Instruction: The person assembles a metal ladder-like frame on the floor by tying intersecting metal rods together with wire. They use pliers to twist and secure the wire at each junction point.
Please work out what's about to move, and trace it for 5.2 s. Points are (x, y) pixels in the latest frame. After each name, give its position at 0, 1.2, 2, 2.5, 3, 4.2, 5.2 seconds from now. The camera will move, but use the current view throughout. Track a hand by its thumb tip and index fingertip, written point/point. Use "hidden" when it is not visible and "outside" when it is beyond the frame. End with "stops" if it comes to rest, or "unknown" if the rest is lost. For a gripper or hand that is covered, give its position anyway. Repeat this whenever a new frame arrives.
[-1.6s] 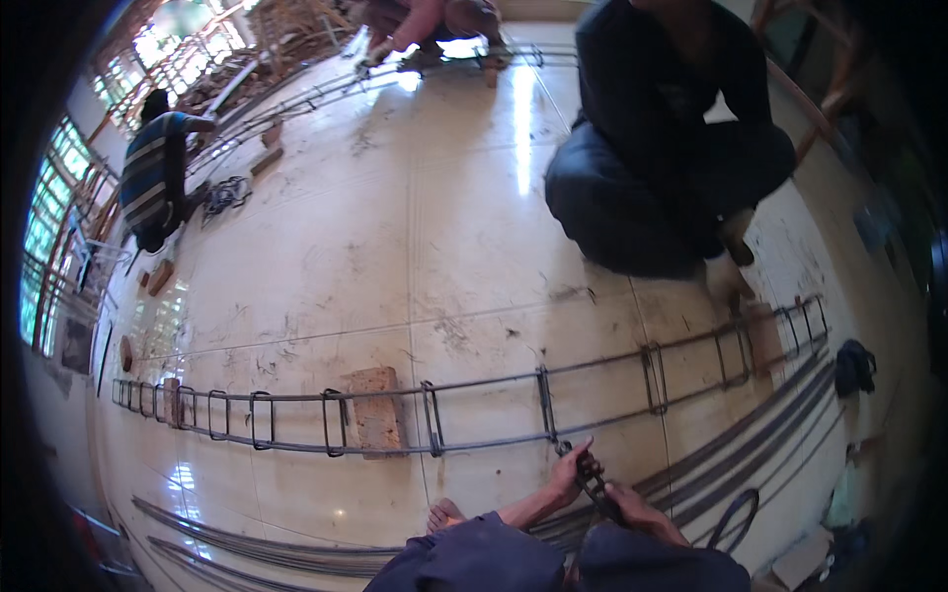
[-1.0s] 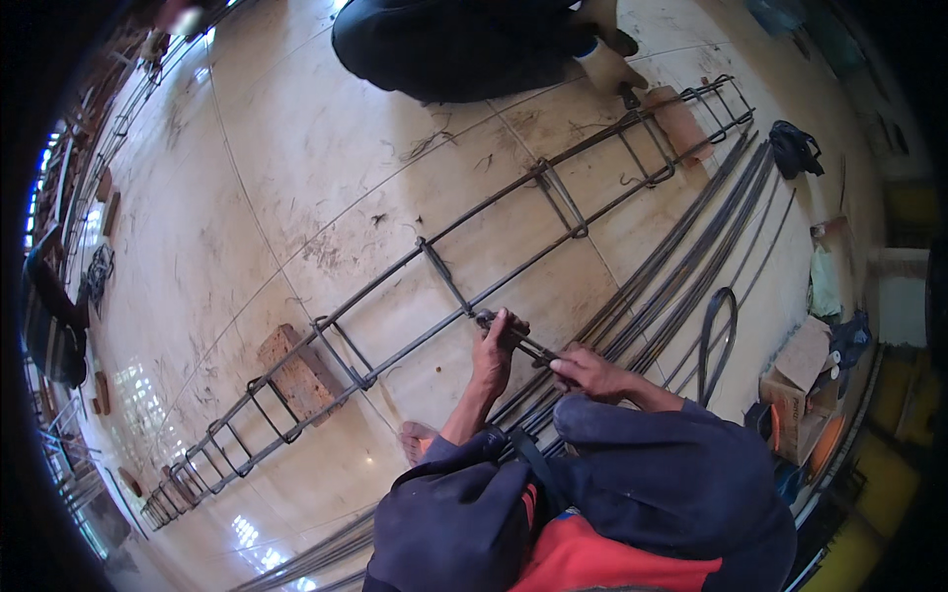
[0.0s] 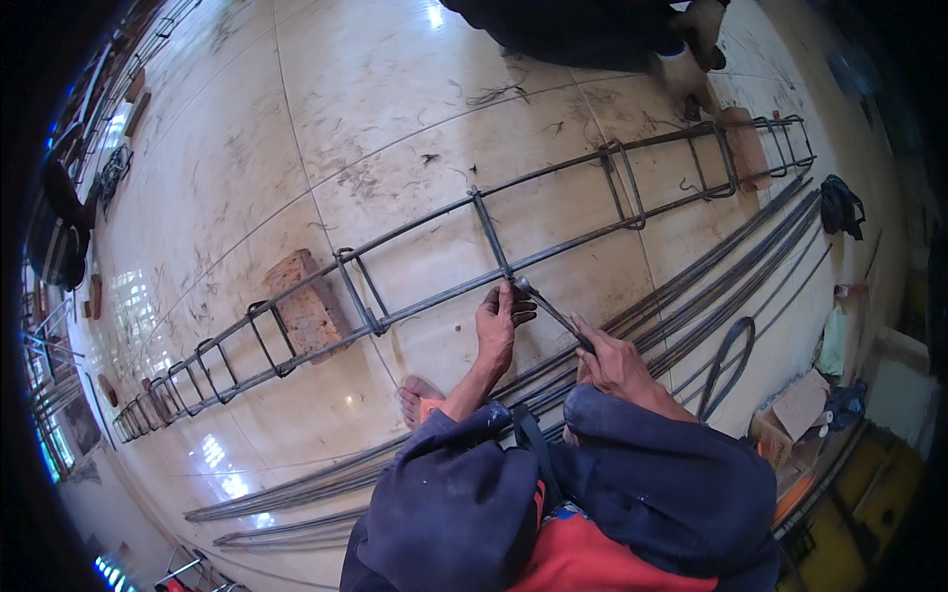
long-handled steel pincers: (554, 314) (580, 310) (798, 361) (607, 262) (587, 298) (578, 311) (585, 305)
thin tie wire: (508, 287) (529, 298) (541, 321) (546, 321) (549, 330) (550, 319) hidden
left hand: (504, 282)/(520, 288) (553, 293)/(558, 297) (530, 287)/(554, 305) (530, 288)/(552, 306) (534, 287)/(552, 309) (537, 292)/(559, 315) (567, 277)/(589, 305)
right hand: (584, 350)/(578, 312) (606, 354)/(599, 336) (689, 343)/(706, 338) (613, 305)/(619, 291) (612, 327)/(612, 316) (594, 347)/(589, 314) (611, 350)/(619, 322)

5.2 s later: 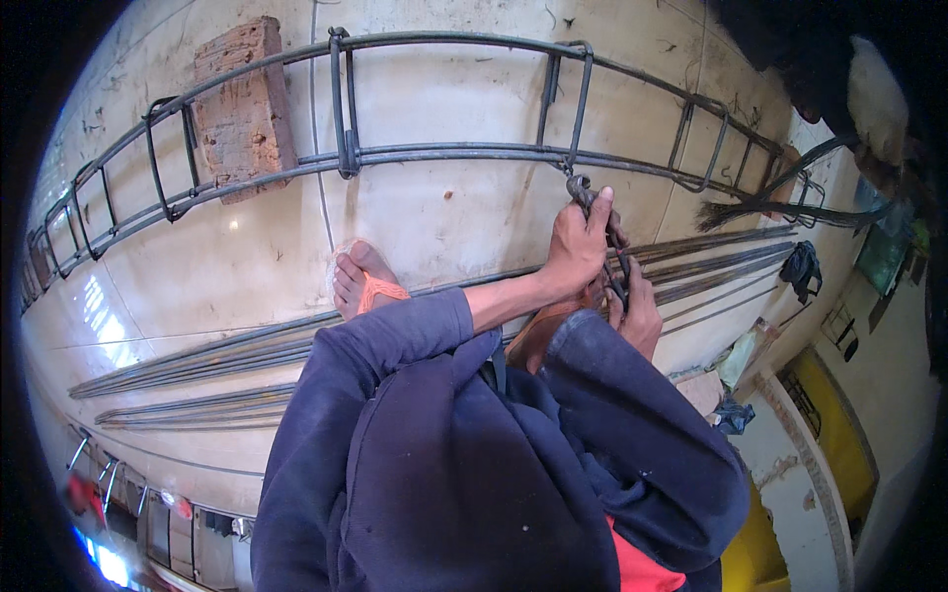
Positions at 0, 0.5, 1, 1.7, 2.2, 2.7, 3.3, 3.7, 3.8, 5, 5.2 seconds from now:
long-handled steel pincers: (604, 229) (593, 245) (588, 241) (583, 251) (556, 262) (501, 282) (463, 272) (533, 249) (551, 243) (777, 300) (789, 304)
thin tie wire: hidden hidden hidden hidden hidden hidden (568, 241) (539, 232) (536, 223) hidden hidden
left hand: (608, 194)/(609, 232) (617, 180)/(598, 201) (612, 190)/(592, 207) (594, 176)/(575, 199) (545, 164)/(529, 185) (493, 187)/(474, 208) (422, 145)/(410, 197) (458, 130)/(462, 168) (506, 117)/(490, 158) (747, 254)/(747, 247) (752, 302)/(769, 281)
right hand: (609, 288)/(625, 262) (618, 265)/(588, 269) (604, 276)/(584, 283) (618, 340)/(617, 290) (621, 328)/(609, 317) (614, 313)/(608, 303) (595, 254)/(586, 240) (559, 302)/(549, 209) (540, 291)/(546, 213) (683, 309)/(704, 266) (723, 316)/(748, 281)

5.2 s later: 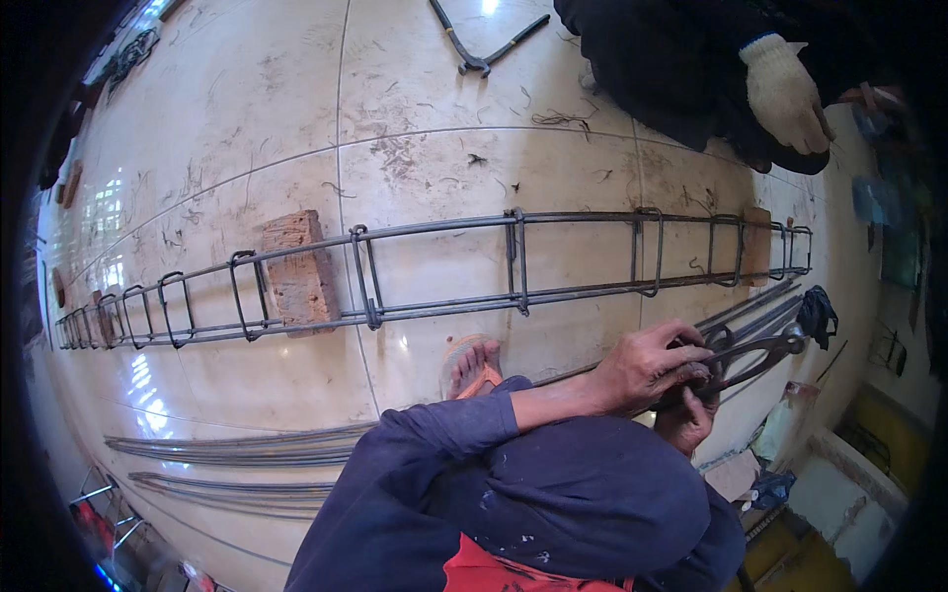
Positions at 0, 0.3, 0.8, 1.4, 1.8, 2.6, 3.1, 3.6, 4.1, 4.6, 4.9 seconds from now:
long-handled steel pincers: (738, 363) (749, 307) (625, 350) (612, 306) (608, 304) (640, 328) (660, 341) stops
thin tie wire: hidden hidden (597, 348) (601, 344) (596, 344) (589, 331) (594, 319) (580, 310) (571, 314) (608, 332) (623, 348)
left hand: (695, 373)/(707, 351) (676, 373)/(687, 358) (601, 321)/(600, 326) (597, 311)/(592, 321) (598, 320)/(594, 329) (567, 288)/(576, 305) (567, 273)/(580, 284) (547, 237)/(564, 240) (538, 218)/(550, 219) (603, 278)/(597, 275) (627, 305)/(622, 308)
right hand: (689, 395)/(708, 356) (718, 350)/(723, 318) (635, 381)/(645, 357) (613, 344)/(625, 323) (605, 341)/(613, 324) (649, 359)/(662, 336) (626, 354)/(616, 338) (622, 370)/(616, 351) (632, 383)/(622, 371) (660, 387)/(656, 376) (645, 384)/(645, 361)

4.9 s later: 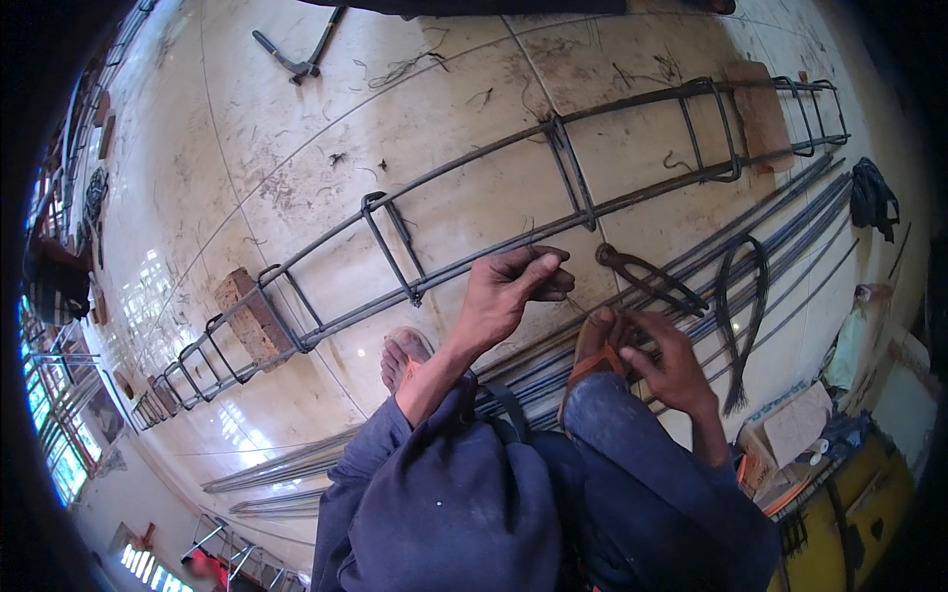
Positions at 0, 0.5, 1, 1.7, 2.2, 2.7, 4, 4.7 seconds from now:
thin tie wire: (578, 308) (592, 305) (573, 289) (588, 290) (588, 252) (591, 239) (595, 212) (593, 219)
left hand: (551, 256)/(562, 256) (587, 283)/(585, 279) (577, 246)/(583, 257) (579, 242)/(589, 256) (574, 253)/(570, 260) (589, 224)/(562, 220) (597, 233)/(582, 217) (599, 233)/(581, 218)
right hand: (629, 345)/(628, 313) (624, 330)/(610, 313) (597, 324)/(582, 310) (610, 312)/(607, 307) (610, 281)/(606, 273) (602, 263)/(600, 252) (607, 206)/(605, 188) (620, 223)/(604, 198)

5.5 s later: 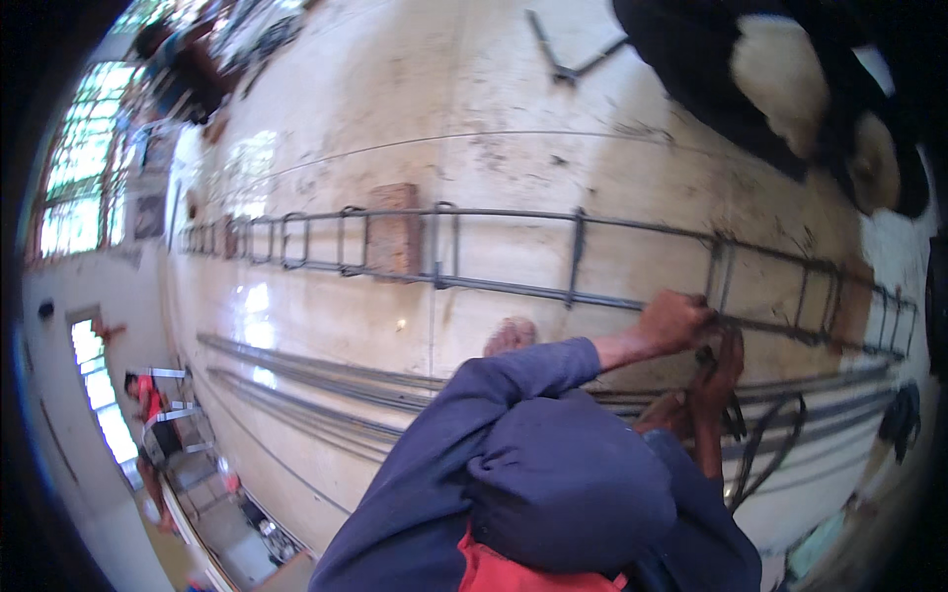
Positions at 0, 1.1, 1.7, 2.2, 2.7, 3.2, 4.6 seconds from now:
thin tie wire: hidden hidden hidden hidden (682, 421) (698, 396) (680, 327)
left hand: (711, 333)/(707, 319) (708, 346)/(721, 326) (706, 349)/(718, 329) (712, 344)/(718, 329) (706, 331)/(715, 320) (706, 327)/(706, 321) (672, 323)/(678, 331)
right hand: (713, 357)/(728, 331) (718, 359)/(730, 349) (711, 414)/(723, 381) (820, 440)/(827, 426) (710, 342)/(723, 322) (722, 342)/(721, 333) (706, 327)/(694, 327)

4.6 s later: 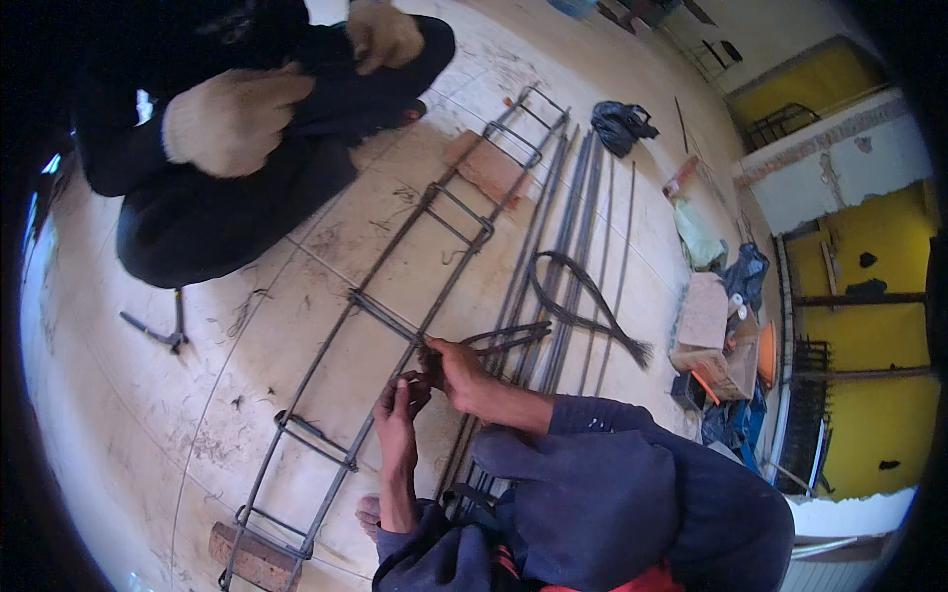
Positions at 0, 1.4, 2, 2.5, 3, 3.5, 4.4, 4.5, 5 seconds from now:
long-handled steel pincers: (486, 342) (491, 342) (492, 335) (496, 345) (499, 345) (488, 351) (488, 376) (494, 373) (497, 357)
thin tie wire: (415, 367) (424, 357) (440, 358) (444, 356) (447, 355) (450, 354) hidden hidden hidden
left hand: (404, 380)/(416, 372) (414, 363)/(440, 375) (446, 371)/(432, 354) (449, 367)/(441, 347) (452, 364)/(440, 347) (460, 364)/(446, 348) (461, 323)/(462, 351) (466, 323)/(462, 349) (461, 316)/(467, 337)
right hand: (428, 338)/(423, 350) (502, 362)/(500, 370) (522, 368)/(514, 354) (526, 366)/(520, 346) (524, 363)/(520, 342) (511, 376)/(508, 363) (508, 382)/(512, 397) (510, 383)/(508, 384) (533, 373)/(532, 370)

